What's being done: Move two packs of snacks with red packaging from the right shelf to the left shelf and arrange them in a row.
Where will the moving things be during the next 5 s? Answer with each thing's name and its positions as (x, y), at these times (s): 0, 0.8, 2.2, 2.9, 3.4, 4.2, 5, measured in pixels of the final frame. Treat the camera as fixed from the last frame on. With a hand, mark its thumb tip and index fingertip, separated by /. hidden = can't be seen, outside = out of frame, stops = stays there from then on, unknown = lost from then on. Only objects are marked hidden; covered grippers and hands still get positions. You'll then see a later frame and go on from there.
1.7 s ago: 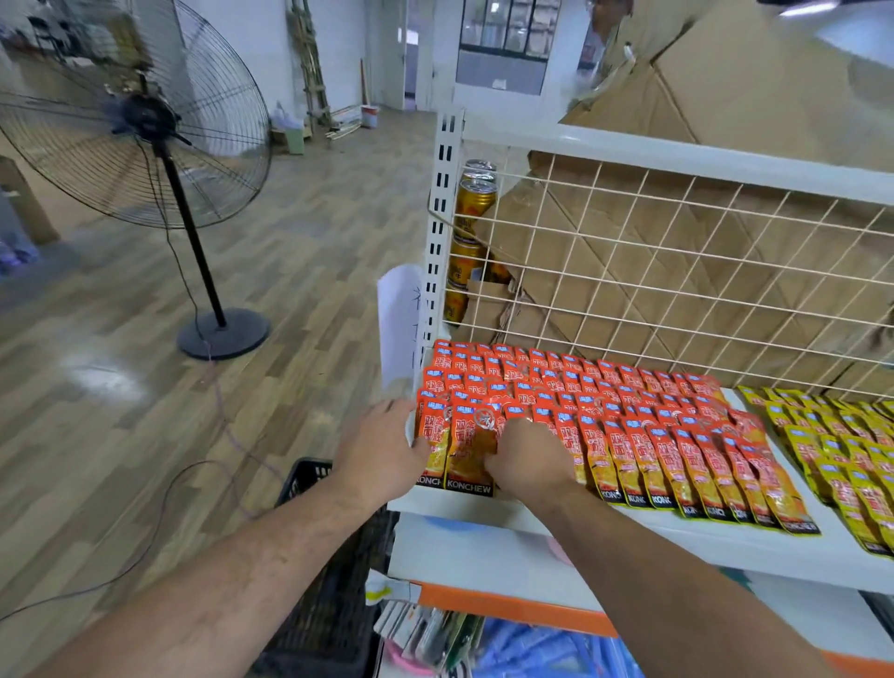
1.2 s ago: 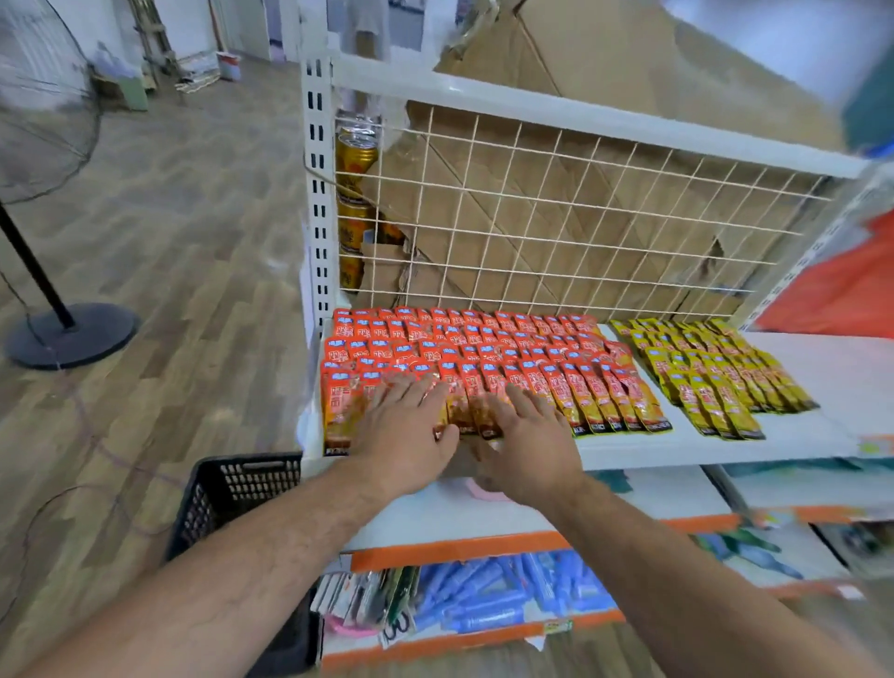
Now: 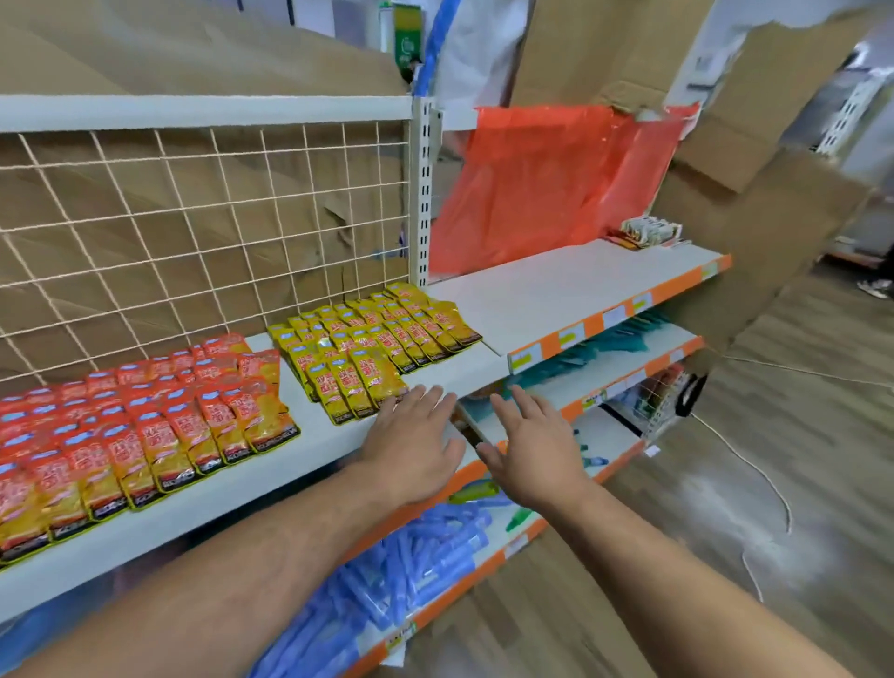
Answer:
red Konchew snack pack: hidden (619, 242) (619, 242) (618, 242) (608, 251) (607, 263) (620, 256)
left hand: (460, 430)/(452, 386) (587, 317)/(583, 297) (655, 249)/(642, 238) (640, 262)/(626, 245) (628, 254)/(622, 262) (626, 260)/(601, 249) (633, 257)/(631, 252)
right hand: (476, 438)/(494, 388) (599, 331)/(617, 308) (659, 255)/(660, 241) (638, 261)/(634, 245) (643, 263)/(632, 255) (629, 255)/(631, 251) (632, 254)/(638, 253)

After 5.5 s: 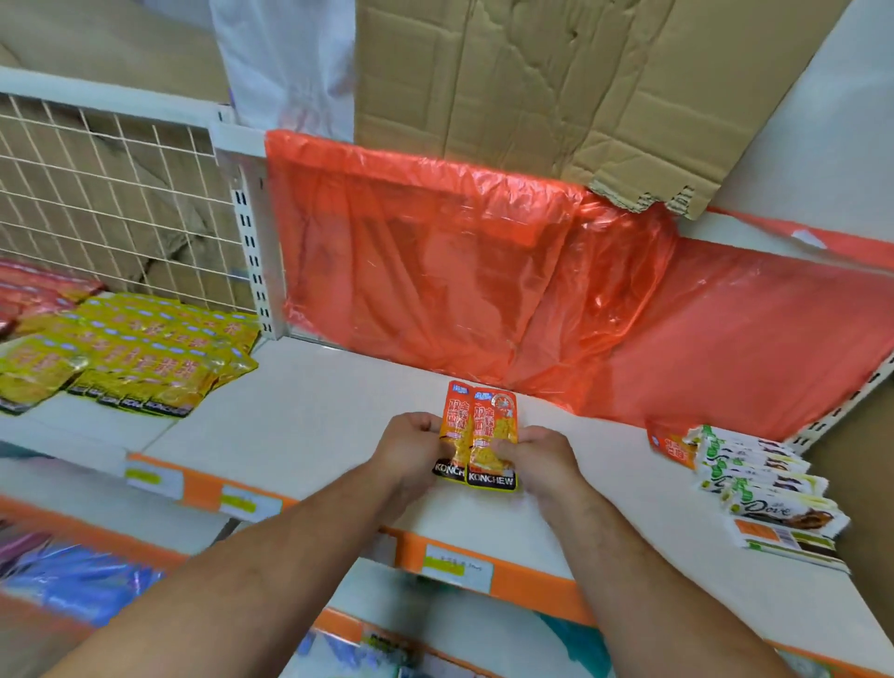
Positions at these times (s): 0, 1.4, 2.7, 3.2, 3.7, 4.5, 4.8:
red Konchew snack pack: (455, 432) outside outside outside outside outside outside
red Konchew snack pack: (492, 438) outside outside outside outside outside outside
left hand: (449, 460)/(456, 445) outside outside outside outside outside outside
right hand: (492, 449)/(496, 445) outside outside outside outside outside outside

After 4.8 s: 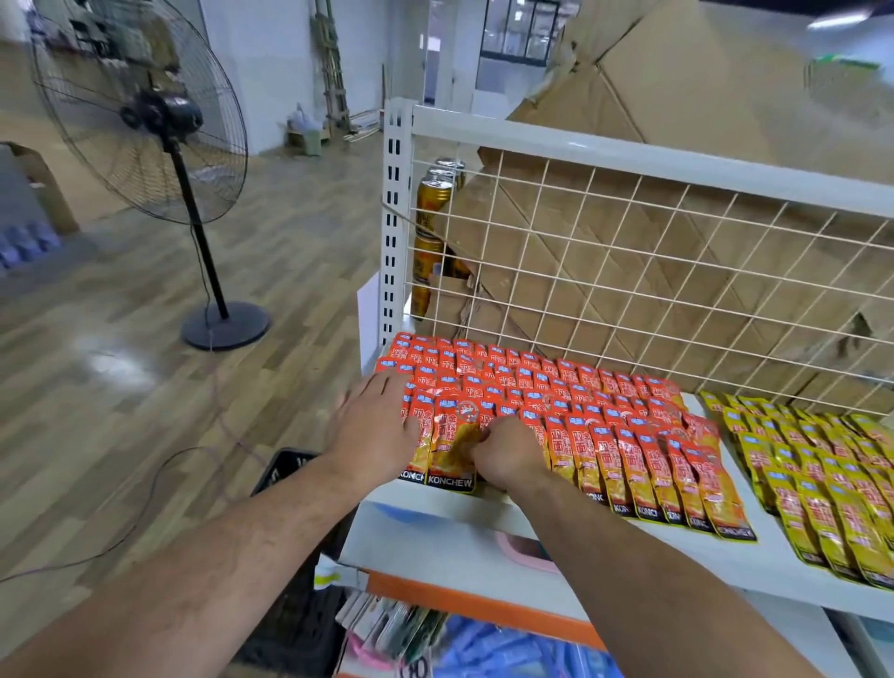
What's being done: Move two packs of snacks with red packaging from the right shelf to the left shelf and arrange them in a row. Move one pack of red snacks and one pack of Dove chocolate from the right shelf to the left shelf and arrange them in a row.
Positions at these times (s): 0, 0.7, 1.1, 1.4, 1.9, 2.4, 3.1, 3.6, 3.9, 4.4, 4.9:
red Konchew snack pack: (418, 439) (435, 434) (419, 438) (419, 438) hidden hidden hidden hidden hidden hidden hidden
left hand: (415, 405)/(408, 366) (443, 420)/(433, 377) (531, 455)/(528, 410) (610, 485)/(602, 434) outside/(893, 553) outside outside outside outside outside outside
right hand: (469, 448)/(476, 454) (471, 438)/(488, 439) (558, 484)/(567, 439) (634, 527)/(644, 476) outside outside outside outside outside outside outside

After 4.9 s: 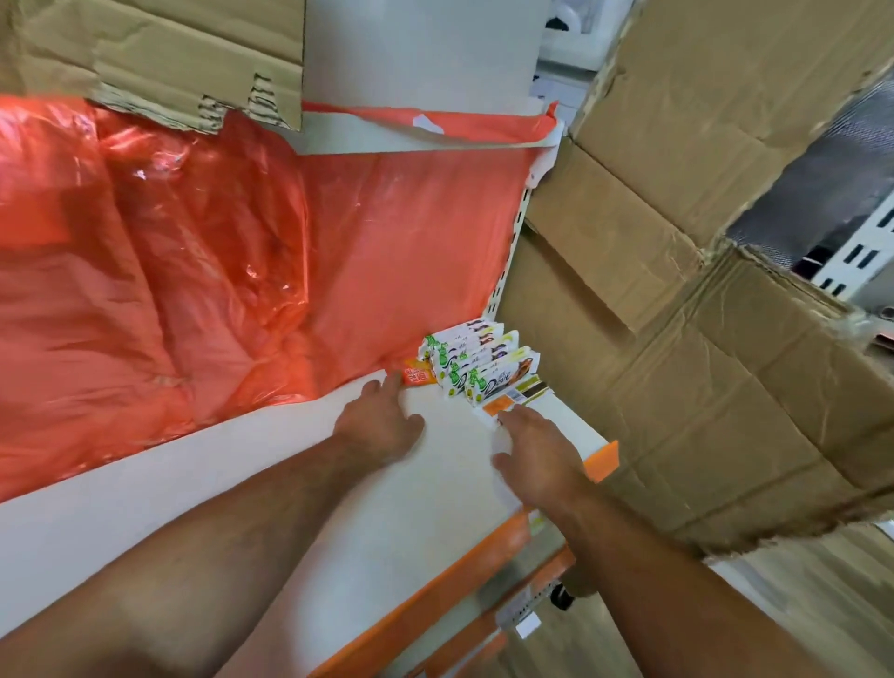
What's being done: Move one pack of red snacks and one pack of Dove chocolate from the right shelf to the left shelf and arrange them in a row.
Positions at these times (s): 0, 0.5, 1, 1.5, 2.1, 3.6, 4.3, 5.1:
red Konchew snack pack: (412, 370) (414, 379) (409, 439) (393, 455) (346, 460) hidden hidden hidden
white and brown Dove bar: (514, 398) (511, 406) (482, 445) (469, 438) (462, 442) hidden hidden hidden
left hand: (420, 413)/(398, 367) (418, 406)/(408, 390) (395, 433)/(394, 410) (392, 494)/(376, 451) (342, 497)/(336, 471) unknown
right hand: (494, 454)/(499, 411) (487, 458)/(493, 395) (498, 433)/(473, 408) (479, 430)/(470, 429) (477, 451)/(471, 438) unknown

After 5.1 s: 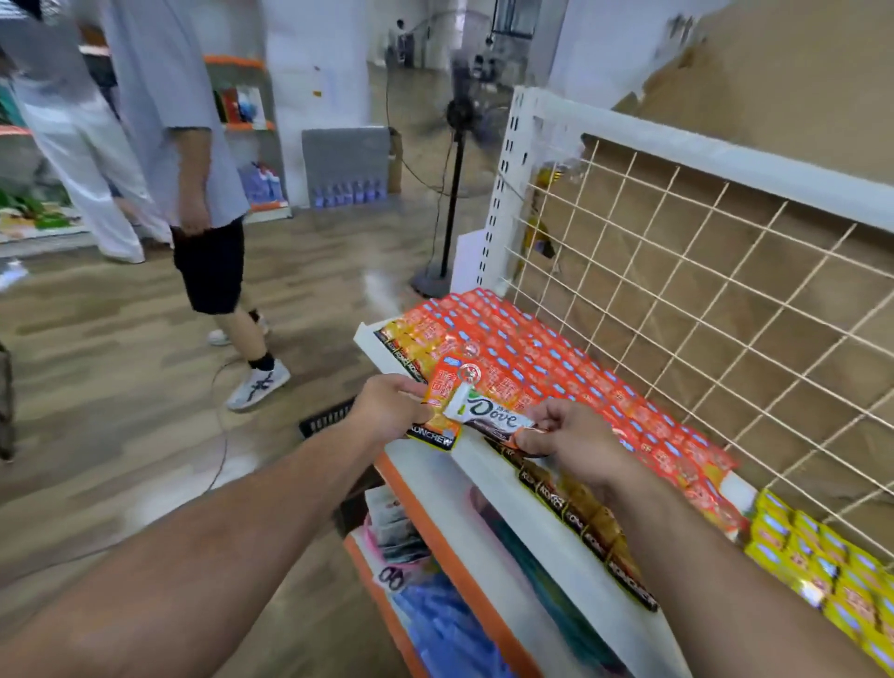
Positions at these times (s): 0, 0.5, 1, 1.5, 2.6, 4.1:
red Konchew snack pack: (443, 403) (450, 369) (448, 370) (462, 363) hidden hidden
white and brown Dove bar: (496, 418) (501, 368) (483, 353) (488, 373) outside outside
left hand: (432, 414)/(427, 399) (438, 365)/(441, 353) (434, 364)/(441, 346) (467, 346)/(485, 330) outside outside
right hand: (515, 439)/(523, 423) (517, 392)/(520, 381) (503, 385)/(507, 372) (516, 419)/(523, 402) outside outside

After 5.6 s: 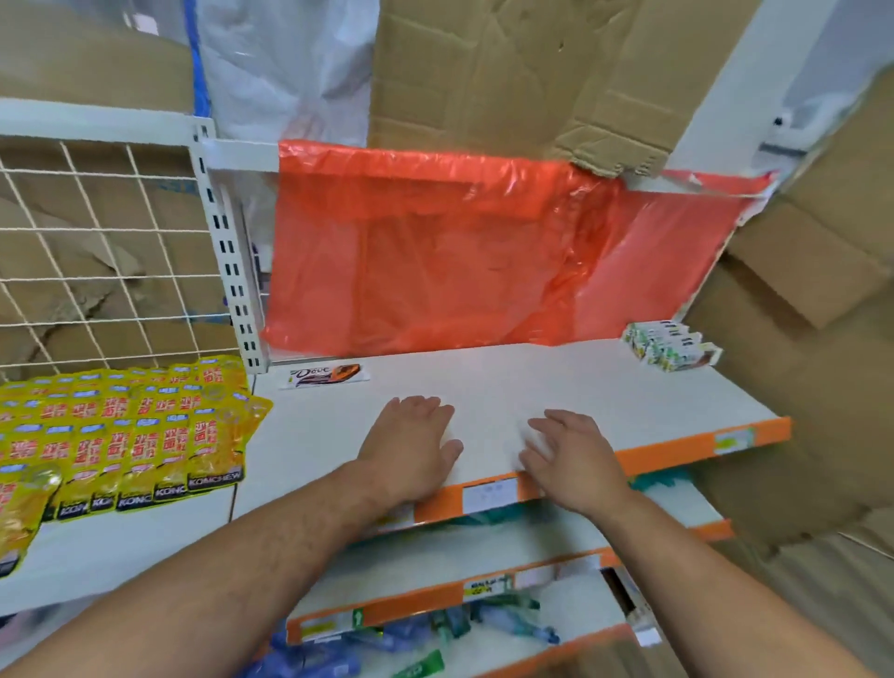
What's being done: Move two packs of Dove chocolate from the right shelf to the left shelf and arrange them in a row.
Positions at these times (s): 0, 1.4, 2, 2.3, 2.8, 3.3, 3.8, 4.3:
white and brown Dove bar: (691, 359) (691, 359) (695, 361) (698, 364) (696, 387) (688, 396) (647, 400) (558, 425)
white and lime-green Dove bar: hidden (703, 339) (707, 347) (698, 357) (689, 370) (679, 376) (660, 370) (569, 382)
left hand: (463, 437)/(456, 404) (694, 374)/(682, 359) (683, 357)/(680, 349) (679, 363)/(674, 358) (672, 371)/(660, 363) (663, 396)/(633, 371) (618, 410)/(624, 402) (524, 446)/(531, 434)
right hand: (528, 452)/(534, 422) (721, 389)/(721, 378) (710, 355)/(700, 350) (709, 359)/(695, 360) (694, 369)/(693, 378) (692, 373)/(683, 368) (674, 369)/(668, 364) (593, 378)/(585, 375)

